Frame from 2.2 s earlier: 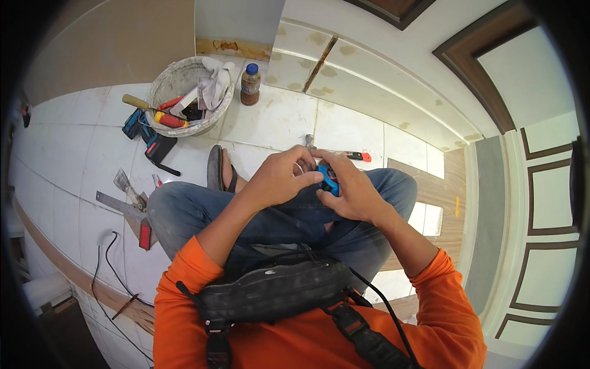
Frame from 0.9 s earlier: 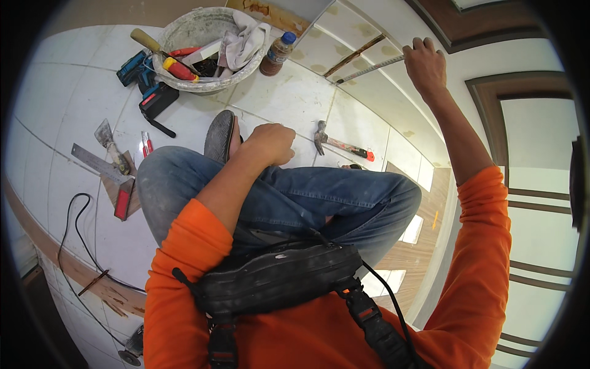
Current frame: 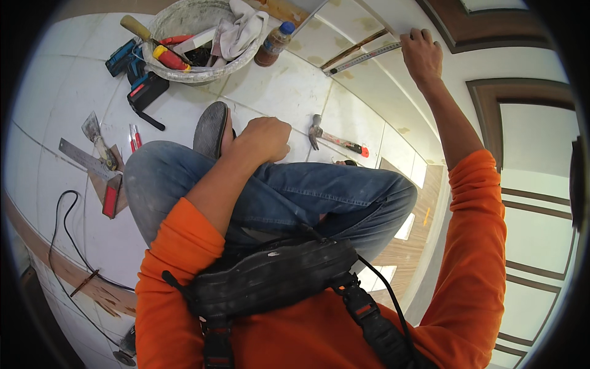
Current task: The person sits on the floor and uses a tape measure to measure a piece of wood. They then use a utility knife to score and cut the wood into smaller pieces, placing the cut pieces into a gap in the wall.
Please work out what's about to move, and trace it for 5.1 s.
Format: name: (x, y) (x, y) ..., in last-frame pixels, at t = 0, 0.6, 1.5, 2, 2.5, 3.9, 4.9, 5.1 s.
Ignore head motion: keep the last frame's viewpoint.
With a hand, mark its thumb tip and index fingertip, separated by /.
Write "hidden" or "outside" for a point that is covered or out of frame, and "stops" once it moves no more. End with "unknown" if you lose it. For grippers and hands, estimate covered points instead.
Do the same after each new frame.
blue tape measure: hidden (412, 72) (277, 122) (296, 120) stops
left hand: (279, 146)/(275, 142) (281, 155)/(280, 141) (226, 264)/(205, 251) (82, 310)/(76, 303) (80, 295)/(78, 292) (102, 280)/(98, 277) (105, 290)/(107, 297) (97, 294)/(100, 293)
right hand: (408, 45)/(406, 40) (404, 74)/(401, 50) (280, 121)/(266, 105) (301, 112)/(298, 109) (311, 119)/(306, 114) (307, 118)/(305, 119) (300, 118)/(298, 120) (299, 118)/(297, 119)

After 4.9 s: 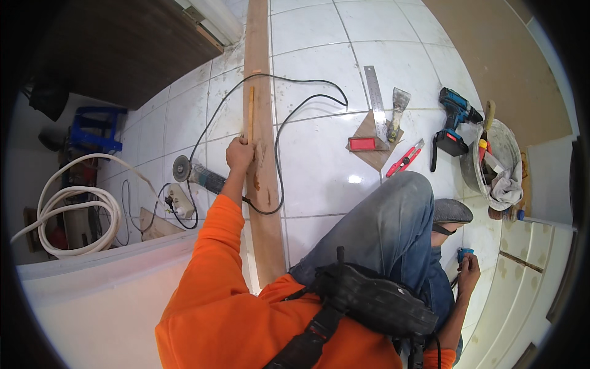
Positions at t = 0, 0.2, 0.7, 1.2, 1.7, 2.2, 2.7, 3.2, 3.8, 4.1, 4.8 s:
thin wooden strip: (251, 115) (248, 123) (271, 94) (299, 95) (335, 103) (348, 110) (347, 109) (364, 106) (361, 93) (361, 93) (348, 97)
left hand: (254, 143)/(245, 145) (249, 135)/(249, 138) (268, 119)/(277, 118) (306, 130)/(306, 127) (338, 142)/(336, 138) (344, 141)/(343, 140) (342, 136)/(343, 133) (349, 139)/(351, 136) (354, 130)/(353, 125) (353, 133)/(351, 129) (338, 134)/(337, 130)
right hand: (466, 258)/(464, 257) (467, 257)/(465, 256) (465, 260)/(463, 256) (466, 258)/(466, 257) (460, 223)/(454, 230) (430, 193)/(427, 187) (428, 193)/(428, 185) (440, 223)/(444, 217) (494, 224)/(499, 219) (487, 188)/(481, 182) (503, 180)/(504, 177)

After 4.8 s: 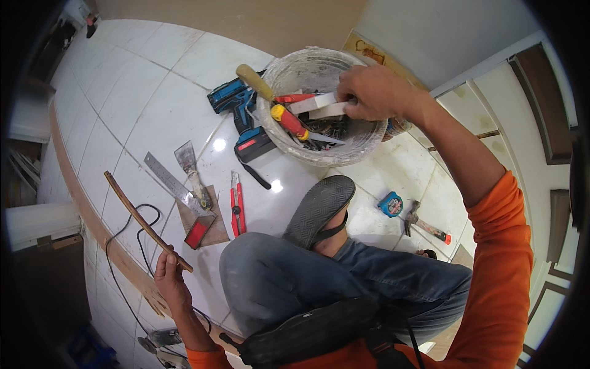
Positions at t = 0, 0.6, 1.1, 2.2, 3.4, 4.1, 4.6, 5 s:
thin wooden strip: (145, 223) (146, 217) (151, 222) (133, 272) (138, 290) stops
white rectangular block: (315, 102) (305, 95) (301, 98) (312, 99) stops
white cloth rag: (374, 108) (381, 110) (371, 85) (343, 128) stops
left hand: (170, 256)/(170, 247) (170, 250)/(170, 242) (173, 252)/(174, 243) (152, 286)/(150, 288) (152, 301)/(152, 298) (265, 58)/(265, 58) (225, 98)/(245, 75) (194, 291)/(189, 285)
right hand: (351, 109)/(351, 101) (332, 98)/(332, 91) (329, 108)/(326, 101) (423, 182)/(417, 170) (426, 218)/(422, 211) (413, 233)/(409, 226) (424, 216)/(421, 213) (437, 202)/(432, 208)

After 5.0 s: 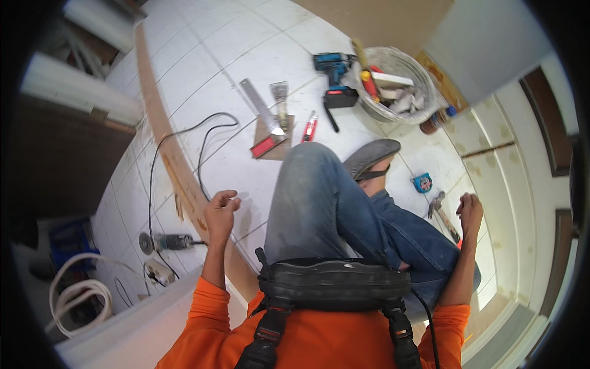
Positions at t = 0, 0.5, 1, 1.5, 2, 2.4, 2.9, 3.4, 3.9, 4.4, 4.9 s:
metal putty knife: (280, 103) (280, 103) (280, 103) (280, 103) (280, 103) (280, 103) (282, 106) (292, 98) stops
left hand: (236, 198)/(235, 191) (257, 216)/(247, 204) (261, 222)/(249, 205) (262, 222)/(254, 205) (254, 223)/(254, 209) (203, 216)/(195, 213) (259, 192)/(254, 185) (215, 208)/(212, 207) (216, 206)/(210, 206) (231, 221)/(227, 216) (231, 226)/(232, 223)
right hand: (468, 194)/(463, 201) (500, 163)/(502, 163) (289, 7)/outside (278, 70)/(284, 68) (236, 140)/(239, 139) (278, 98)/(280, 96) (283, 111)/(282, 107) (313, 119)/(315, 117) (296, 137)/(302, 136) (377, 159)/(371, 160) (437, 191)/(435, 175)

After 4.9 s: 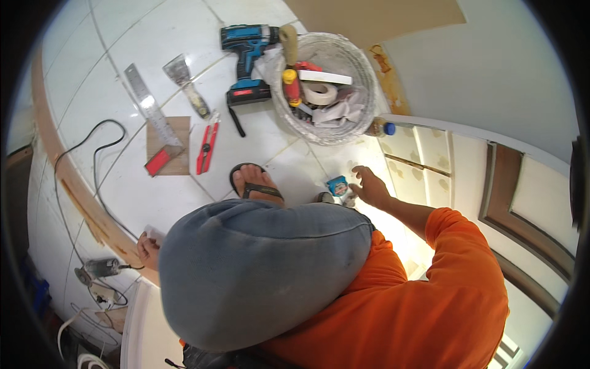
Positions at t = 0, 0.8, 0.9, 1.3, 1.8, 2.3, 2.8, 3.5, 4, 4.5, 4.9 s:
blue tape measure: (337, 186) (142, 212) (111, 229) (80, 236) (55, 208) (59, 204) (59, 199) (60, 197) (60, 196) stops
left hand: (145, 236)/(145, 230) (146, 213)/(141, 202) (129, 216)/(123, 205) (99, 229)/(99, 228) (109, 237)/(111, 236) stops
right hand: (354, 189)/(355, 172) (168, 200)/(151, 184) (137, 207)/(117, 196) (90, 212)/(83, 210) (65, 181)/(63, 178) (67, 182)/(64, 175) stops

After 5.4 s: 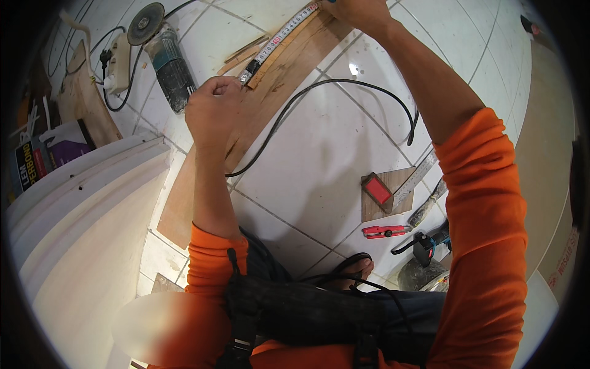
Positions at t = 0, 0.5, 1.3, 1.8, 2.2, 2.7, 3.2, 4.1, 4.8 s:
blue tape measure: (330, 2) (338, 159) (334, 174) stops
thin wooden strip: (287, 43) (287, 43) (302, 22) (301, 24) (300, 24) (300, 26) (302, 27) (302, 26) (287, 44)
left hand: (238, 83)/(234, 84) (323, 139)/(321, 130) (295, 32)/(289, 30) (292, 33)/(290, 30) (288, 30)/(284, 30) (292, 29)/(287, 32) (289, 32)/(286, 35) (294, 31)/(286, 33) (196, 98)/(200, 98)
right hand: (326, 1)/outside (331, 169)/(331, 141) (318, 13)/(327, 15) (320, 14)/(327, 15) (319, 12)/(329, 11) (308, 14)/(314, 13) (327, 17)/(333, 21) (328, 22)/(338, 24) (332, 72)/(330, 71)

